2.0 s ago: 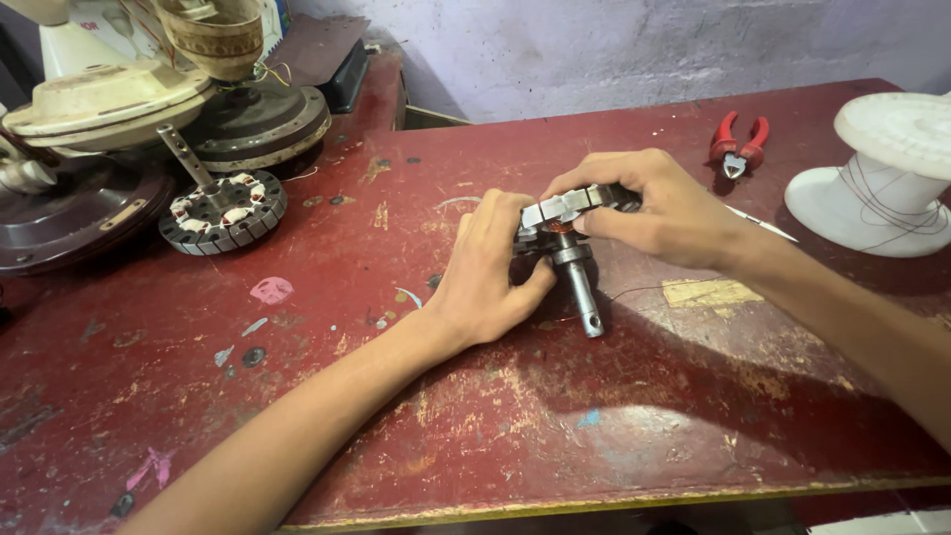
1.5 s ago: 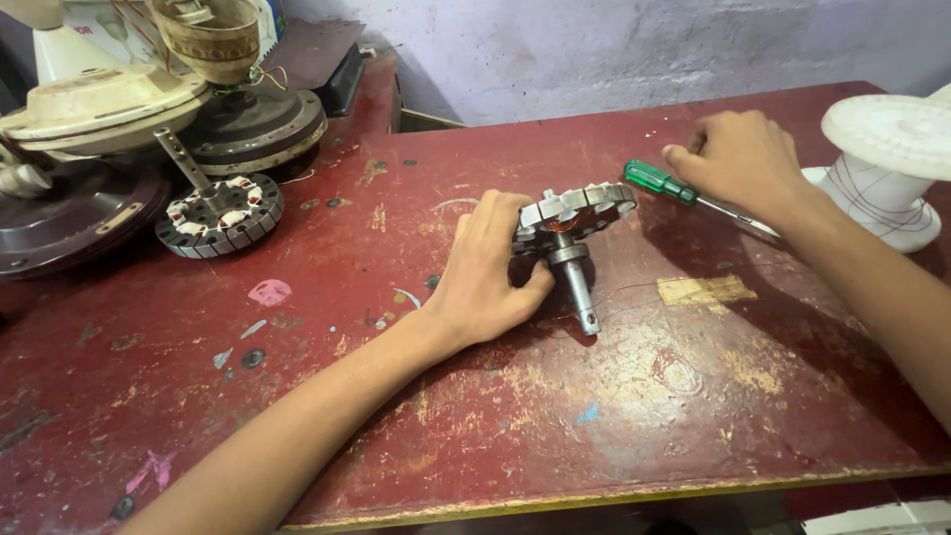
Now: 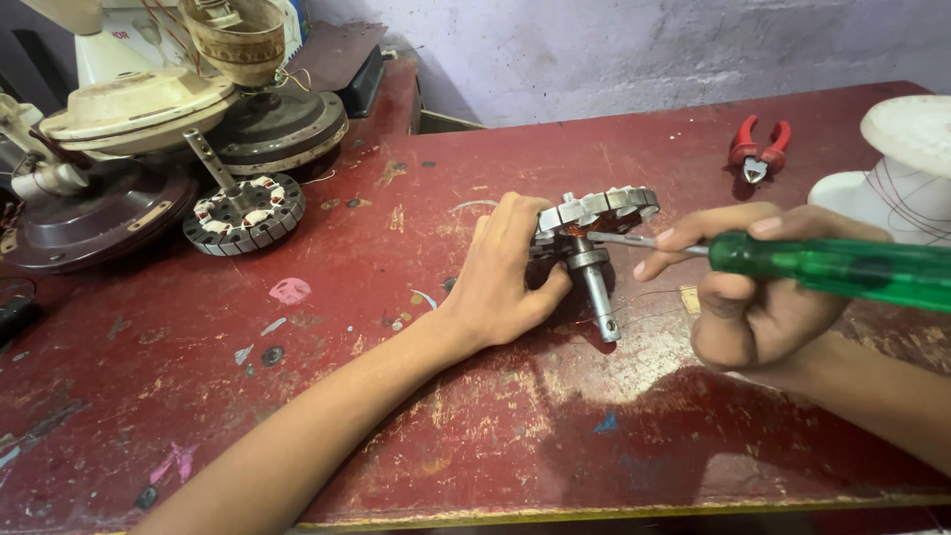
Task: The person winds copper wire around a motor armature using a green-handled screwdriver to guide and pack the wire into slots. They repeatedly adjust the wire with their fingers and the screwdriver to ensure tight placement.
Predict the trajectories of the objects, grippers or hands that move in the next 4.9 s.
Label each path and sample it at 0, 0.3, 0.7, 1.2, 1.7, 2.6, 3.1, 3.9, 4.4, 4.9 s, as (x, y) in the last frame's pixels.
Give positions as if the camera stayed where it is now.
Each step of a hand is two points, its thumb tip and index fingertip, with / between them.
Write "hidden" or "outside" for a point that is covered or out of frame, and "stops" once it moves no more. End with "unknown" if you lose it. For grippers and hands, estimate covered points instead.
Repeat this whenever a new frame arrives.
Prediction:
green-handled screwdriver: (765, 257) (757, 240) (755, 244) (734, 240) (755, 178) (568, 320) (795, 199) (772, 196) (688, 164) (667, 201)
left hand: (558, 271)/(552, 211) (559, 272)/(552, 212) (559, 272)/(551, 212) (560, 271)/(553, 211) (562, 270)/(555, 209) (567, 270)/(559, 206) (560, 274)/(565, 182) (576, 269)/(581, 191) (580, 236)/(570, 200) (588, 232)/(579, 200)
right hand: (717, 263)/(745, 223) (705, 248)/(744, 201) (718, 248)/(754, 203) (669, 254)/(713, 202) (670, 185)/(680, 190) (578, 270)/(596, 254) (746, 200)/(748, 186) (726, 201)/(718, 194) (674, 182)/(703, 200) (656, 224)/(698, 217)

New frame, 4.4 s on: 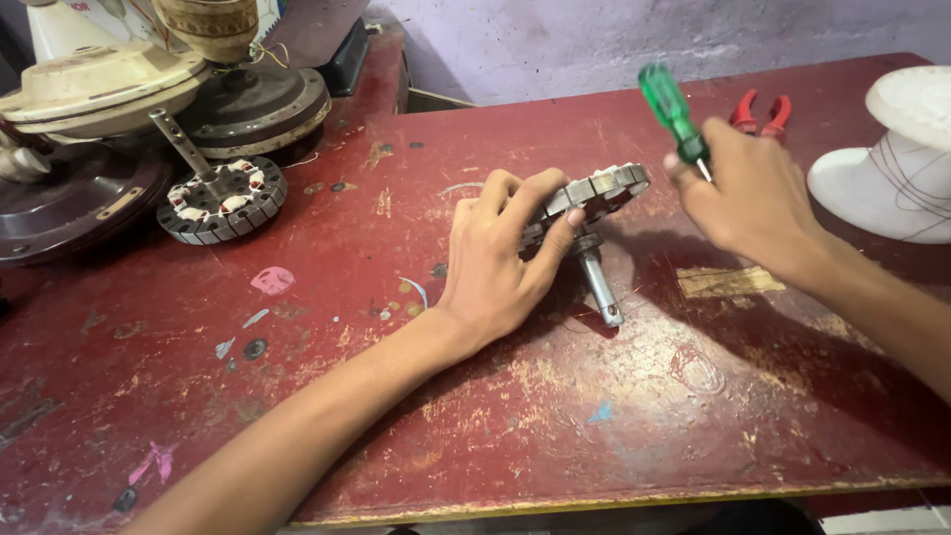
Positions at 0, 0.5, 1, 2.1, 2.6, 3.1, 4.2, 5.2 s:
green-handled screwdriver: (688, 141) (666, 182) (673, 191) stops
thin copper wire: (651, 280) (651, 280) (667, 203) (658, 198) (744, 117) (672, 108) (671, 91) (647, 93)
left hand: (575, 220)/(563, 182) (583, 215)/(573, 181) (569, 236)/(568, 177) (554, 257)/(568, 175) (554, 251)/(568, 174) (596, 259)/(576, 174) (601, 258)/(572, 174) (593, 252)/(572, 173)
right hand: (671, 161)/(701, 179) (653, 205)/(696, 197) (681, 182)/(694, 188) (653, 189)/(727, 208) (765, 91)/(790, 123) (773, 92)/(764, 142) (691, 150)/(684, 161) (660, 161)/(659, 163)

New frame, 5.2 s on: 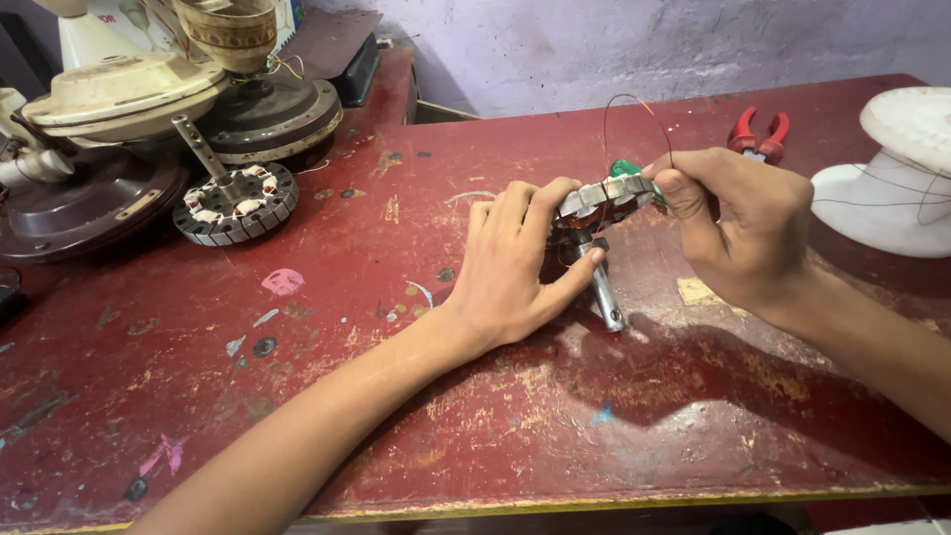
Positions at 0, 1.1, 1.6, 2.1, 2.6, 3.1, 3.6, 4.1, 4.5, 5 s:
thin copper wire: (646, 106) (600, 225) (596, 224) (589, 242) (580, 242) (574, 247) (589, 264) (587, 271) (586, 278) (582, 291)
left hand: (595, 258)/(575, 181) (603, 263)/(583, 151) (595, 271)/(564, 148) (578, 252)/(577, 165) (553, 228)/(569, 168) (545, 193)/(577, 177) (560, 201)/(579, 186) (562, 201)/(571, 193) (566, 203)/(577, 191) (574, 208)/(577, 188)
right hand: (659, 171)/(659, 174) (615, 242)/(608, 253) (610, 249)/(601, 259) (597, 257)/(614, 273) (591, 269)/(599, 268) (585, 274)/(597, 275) (594, 287)/(614, 297) (592, 291)/(616, 301) (589, 302)/(616, 307) (588, 324)/(619, 327)

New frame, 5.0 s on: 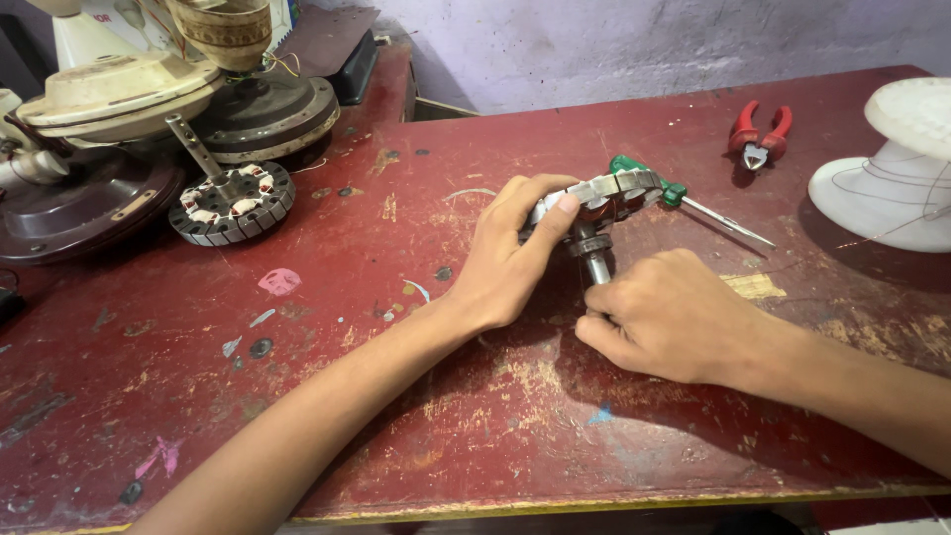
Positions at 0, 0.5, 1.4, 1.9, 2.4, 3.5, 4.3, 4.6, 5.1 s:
thin copper wire: (581, 290) (580, 283) (604, 232) (600, 230) (573, 276) (575, 323) (579, 346) stops
left hand: (572, 205)/(575, 185) (593, 231)/(575, 183) (589, 238)/(584, 169) (580, 228)/(588, 174) (607, 243)/(589, 177) (599, 222)/(593, 164) (598, 223)/(586, 180) (596, 243)/(584, 178) (589, 227)/(575, 184)
right hand: (588, 323)/(619, 326) (577, 334)/(609, 324) (623, 209)/(627, 244) (612, 220)/(629, 250) (583, 306)/(605, 292) (583, 407)/(613, 399) (606, 348)/(612, 326) (684, 141)/(705, 154) (698, 218)/(713, 203)

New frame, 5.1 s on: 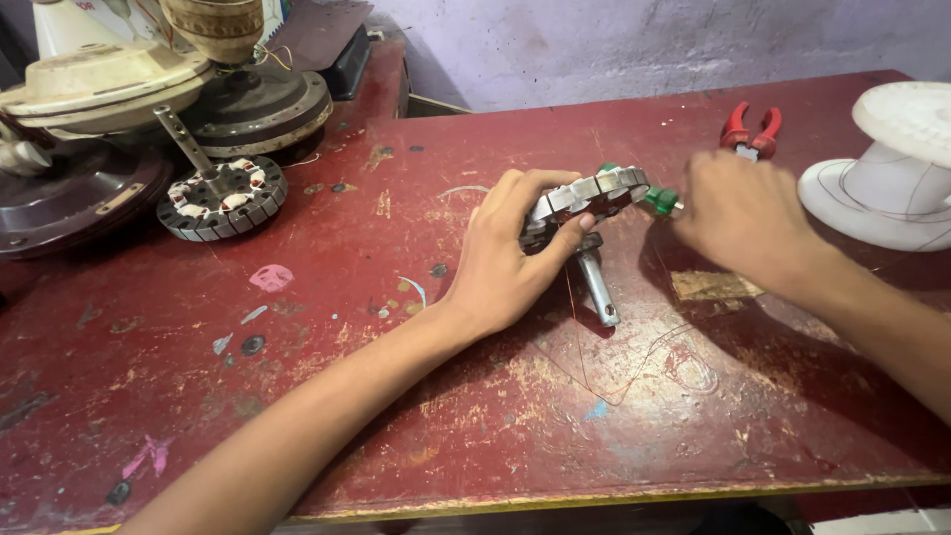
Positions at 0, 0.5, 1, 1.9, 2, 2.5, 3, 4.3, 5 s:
green-handled screwdriver: (664, 201) (658, 212) (914, 59) (770, 241) (764, 244) (766, 233) (770, 208) (636, 125) (665, 124)
right hand: (691, 216)/(705, 201) (695, 234)/(700, 222) (849, 63)/(821, 73) (671, 217)/(679, 202) (663, 215)/(676, 199) (656, 210)/(661, 202) (654, 205)/(657, 194) (615, 206)/(629, 162) (608, 213)/(623, 171)

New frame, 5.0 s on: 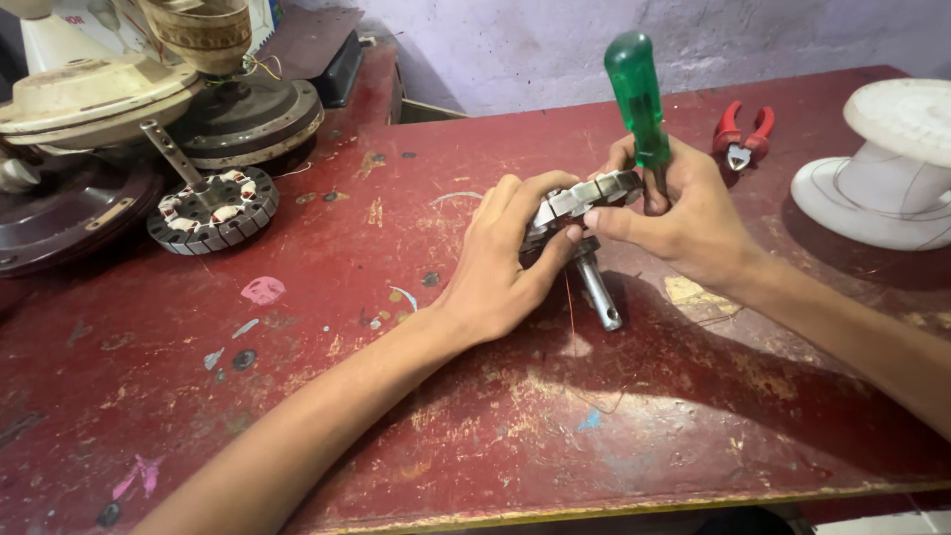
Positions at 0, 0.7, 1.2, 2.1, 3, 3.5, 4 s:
green-handled screwdriver: (648, 134) (656, 197) (646, 225) (624, 229) (624, 256) (697, 179) (637, 181)
left hand: (572, 234)/(570, 185) (571, 224)/(569, 182) (565, 221)/(567, 185) (564, 222)/(550, 203) (571, 221)/(558, 205) (570, 231)/(535, 216) (570, 232)/(535, 213)
right hand: (598, 220)/(612, 177) (593, 231)/(598, 176) (577, 225)/(586, 180) (581, 225)/(581, 178) (582, 225)/(601, 175) (666, 147)/(690, 131) (664, 191)/(677, 204)

